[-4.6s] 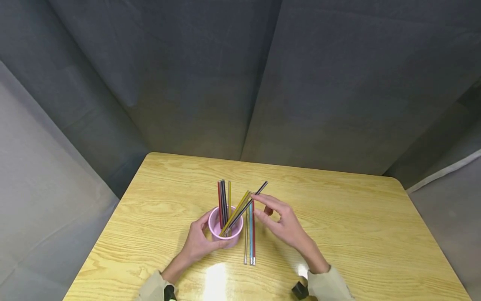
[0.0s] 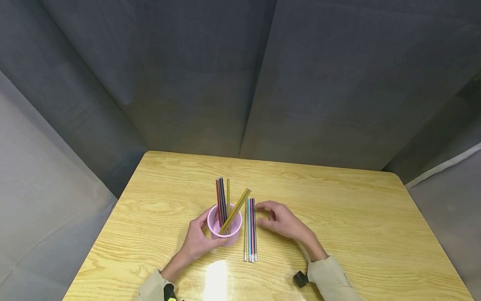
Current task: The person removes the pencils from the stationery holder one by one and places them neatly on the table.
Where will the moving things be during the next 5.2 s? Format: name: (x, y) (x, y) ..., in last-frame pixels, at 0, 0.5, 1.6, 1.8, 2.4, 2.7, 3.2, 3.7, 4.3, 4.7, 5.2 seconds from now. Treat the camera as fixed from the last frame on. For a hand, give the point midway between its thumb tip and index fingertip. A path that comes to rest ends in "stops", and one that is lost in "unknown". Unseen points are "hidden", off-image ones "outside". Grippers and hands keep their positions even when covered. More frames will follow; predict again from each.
yellow pencil: (236, 212) (236, 212) (236, 212) (236, 212) (236, 212) (236, 211) (240, 207) (245, 203) (255, 198) (260, 197) (268, 204)
right hand: (265, 212) (267, 201) (255, 212) (253, 212) (249, 214) (249, 215) (256, 209) (261, 204) (271, 197) (276, 194) (279, 195)

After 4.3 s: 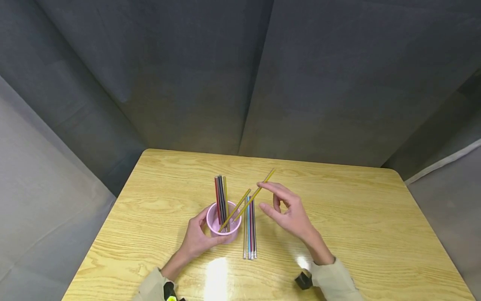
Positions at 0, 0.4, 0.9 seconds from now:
yellow pencil: (254, 196) (259, 195) (268, 202)

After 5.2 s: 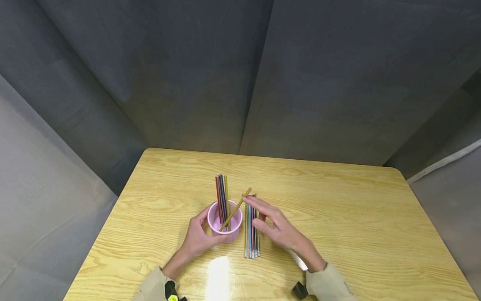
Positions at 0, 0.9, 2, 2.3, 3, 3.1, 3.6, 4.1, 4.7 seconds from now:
yellow pencil: (236, 209) (236, 209) (246, 201) (250, 200) (263, 192) (263, 192) (272, 203) (273, 210) (270, 219)
right hand: (258, 209) (255, 211) (267, 200) (272, 197) (286, 189) (288, 189) (286, 192) (281, 197) (275, 205)

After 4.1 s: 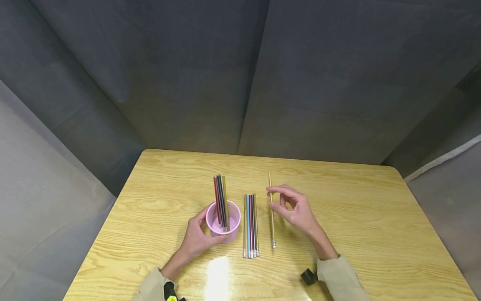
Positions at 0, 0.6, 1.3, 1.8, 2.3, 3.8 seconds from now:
yellow pencil: (271, 210) (268, 219) (262, 223) (261, 223) (262, 230) (262, 230)
right hand: (279, 197) (273, 205) (269, 210) (268, 211) (269, 209) (238, 208)

